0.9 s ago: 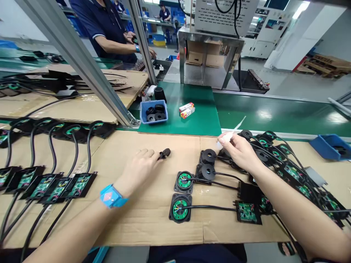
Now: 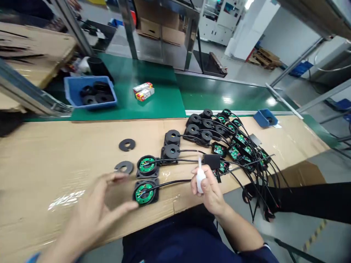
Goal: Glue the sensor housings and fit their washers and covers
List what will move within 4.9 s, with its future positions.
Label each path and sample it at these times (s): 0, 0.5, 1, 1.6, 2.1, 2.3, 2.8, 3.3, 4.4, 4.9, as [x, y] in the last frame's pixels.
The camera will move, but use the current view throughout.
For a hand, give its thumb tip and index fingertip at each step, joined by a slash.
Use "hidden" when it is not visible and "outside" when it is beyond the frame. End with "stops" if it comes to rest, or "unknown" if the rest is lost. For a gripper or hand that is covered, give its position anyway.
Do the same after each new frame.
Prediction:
white glue bottle with long nozzle: [201, 179] [197, 176] [193, 185] [186, 200] [184, 198] [183, 197] [183, 191] [186, 182] [188, 183] [191, 173]
black sensor housing with cabled box: [146, 192] [143, 205] [146, 220] [147, 221] [147, 220] [147, 219] [148, 220] [150, 209] [153, 207] [152, 201]
left hand: [137, 192]/[127, 174] [151, 206]/[141, 191] [151, 223]/[138, 222] [150, 226]/[139, 237] [150, 225]/[139, 235] [151, 225]/[139, 233] [154, 226]/[137, 231] [155, 219]/[132, 211] [156, 218]/[137, 211] [152, 177]/[140, 156]
right hand: [201, 184]/[195, 174] [198, 174]/[198, 170] unknown

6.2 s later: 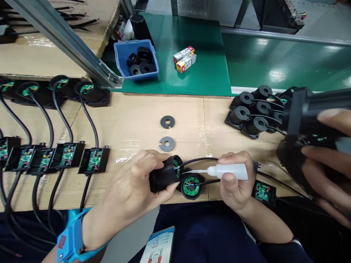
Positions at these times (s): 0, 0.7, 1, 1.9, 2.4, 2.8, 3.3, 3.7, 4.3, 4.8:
white glue bottle with long nozzle: [229, 172] [227, 178] [228, 181] [229, 150] [231, 150] [249, 136] [216, 78] [199, 71] [199, 74] [199, 74]
black sensor housing with cabled box: [166, 174] [168, 174] [168, 174] [186, 158] [188, 159] [191, 149] [192, 143] stops
black slotted round cover washer: [167, 144] [167, 144] [167, 144] [167, 144] [167, 144] [167, 144] [167, 144] [161, 141] [174, 181] [186, 184]
left hand: [173, 179]/[165, 168] [175, 182]/[162, 162] [175, 179]/[164, 159] [191, 170]/[191, 142] [193, 172]/[193, 144] [196, 161]/[195, 136] [163, 142]/[164, 137] [164, 147]/[161, 146] [184, 198]/[170, 187] [201, 192]/[186, 189]
right hand: [224, 175]/[221, 163] [212, 189]/[220, 166] [217, 193]/[221, 171] [215, 151]/[219, 148] [219, 150]/[221, 147] [255, 131]/[243, 134] [211, 79]/[214, 74] [195, 77]/[198, 67] [221, 190]/[221, 176] [218, 185]/[216, 183]

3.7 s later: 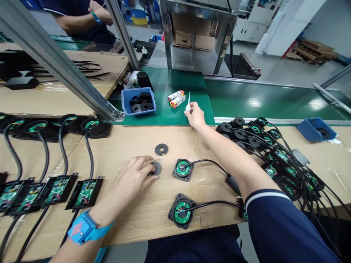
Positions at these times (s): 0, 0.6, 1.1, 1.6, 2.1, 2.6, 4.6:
black sensor housing with cabled box: [182, 212] [182, 212] [186, 209] [188, 207] [189, 206] [190, 209] [184, 207]
black slotted round cover washer: [155, 169] [167, 209] [178, 211] [185, 215] [190, 208] [189, 212] [184, 209]
left hand: [158, 174]/[155, 173] [176, 226]/[163, 215] [193, 219]/[179, 216] [185, 231]/[189, 204] [193, 226]/[197, 197] [182, 226]/[197, 206] [185, 180]/[192, 155]
right hand: [185, 112]/[187, 105] [210, 214]/[209, 199] [208, 209]/[206, 207] [208, 209]/[206, 205] [209, 209]/[208, 206] [189, 238]/[189, 231] [193, 218]/[191, 210]

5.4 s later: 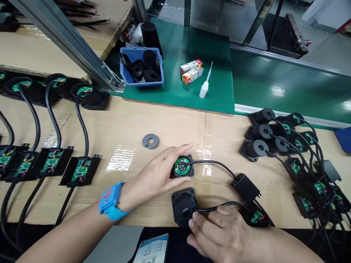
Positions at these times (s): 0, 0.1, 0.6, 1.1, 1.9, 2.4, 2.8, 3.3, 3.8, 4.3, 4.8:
black slotted round cover washer: [150, 141] [150, 141] [150, 141] [150, 141] [146, 147] [178, 166] [178, 168] stops
left hand: [190, 177]/[193, 145] [189, 176]/[189, 145] [183, 176]/[182, 144] [166, 167]/[164, 136] [148, 158]/[149, 151] [183, 178]/[187, 154] [182, 178]/[188, 161] [180, 180]/[187, 161] [174, 163]/[184, 162] [173, 161]/[183, 163] [175, 163]/[189, 157]
right hand: [188, 238]/[191, 227] [189, 236]/[191, 227] [189, 231]/[191, 224] [189, 228]/[191, 223] unknown

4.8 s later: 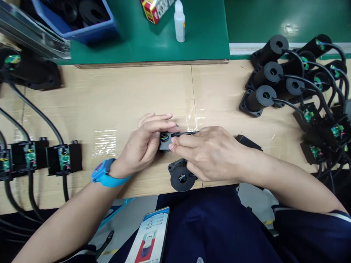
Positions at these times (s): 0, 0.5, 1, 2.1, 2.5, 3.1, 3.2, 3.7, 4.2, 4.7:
black slotted round cover washer: [166, 141] [159, 137] [158, 135] [167, 139] [169, 141] [167, 139] stops
left hand: [158, 133]/[171, 123] [158, 143]/[153, 105] [156, 141]/[157, 113] [164, 143]/[176, 142] [163, 143]/[176, 142] [172, 150]/[174, 142] [171, 148]/[174, 143] stops
right hand: [184, 157]/[177, 152] [189, 158]/[171, 148] [191, 162]/[169, 148] [193, 206]/[192, 183] [193, 190]/[194, 184] [187, 191]/[190, 183] [187, 192]/[189, 186] [185, 184]/[181, 183] [201, 167]/[199, 162] [188, 191]/[195, 195]

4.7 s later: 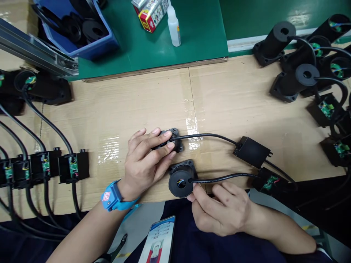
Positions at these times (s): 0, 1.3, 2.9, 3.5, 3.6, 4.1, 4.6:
black sensor housing with cabled box: [182, 179] [182, 181] [176, 178] [167, 158] [165, 154] [165, 151] [166, 125]
black sensor housing with cabled box: [169, 142] [167, 143] [173, 126] [173, 126] [173, 126] [176, 123] [168, 99]
black slotted round cover washer: [181, 183] [181, 186] [174, 183] [164, 159] [162, 156] [162, 153] [163, 125]
black slotted round cover washer: [164, 142] [163, 145] [170, 125] [170, 125] [170, 125] [173, 122] [166, 97]
left hand: [170, 152]/[173, 149] [169, 151]/[170, 151] [179, 178]/[181, 170] [173, 166]/[171, 142] [174, 163]/[171, 140] [174, 159]/[178, 121] [174, 130]/[166, 87]
right hand: [191, 199]/[197, 203] [205, 193]/[209, 198] [247, 215]/[254, 208] [252, 192]/[251, 178] [255, 191]/[255, 177] [255, 187]/[262, 161] [268, 125]/[261, 115]

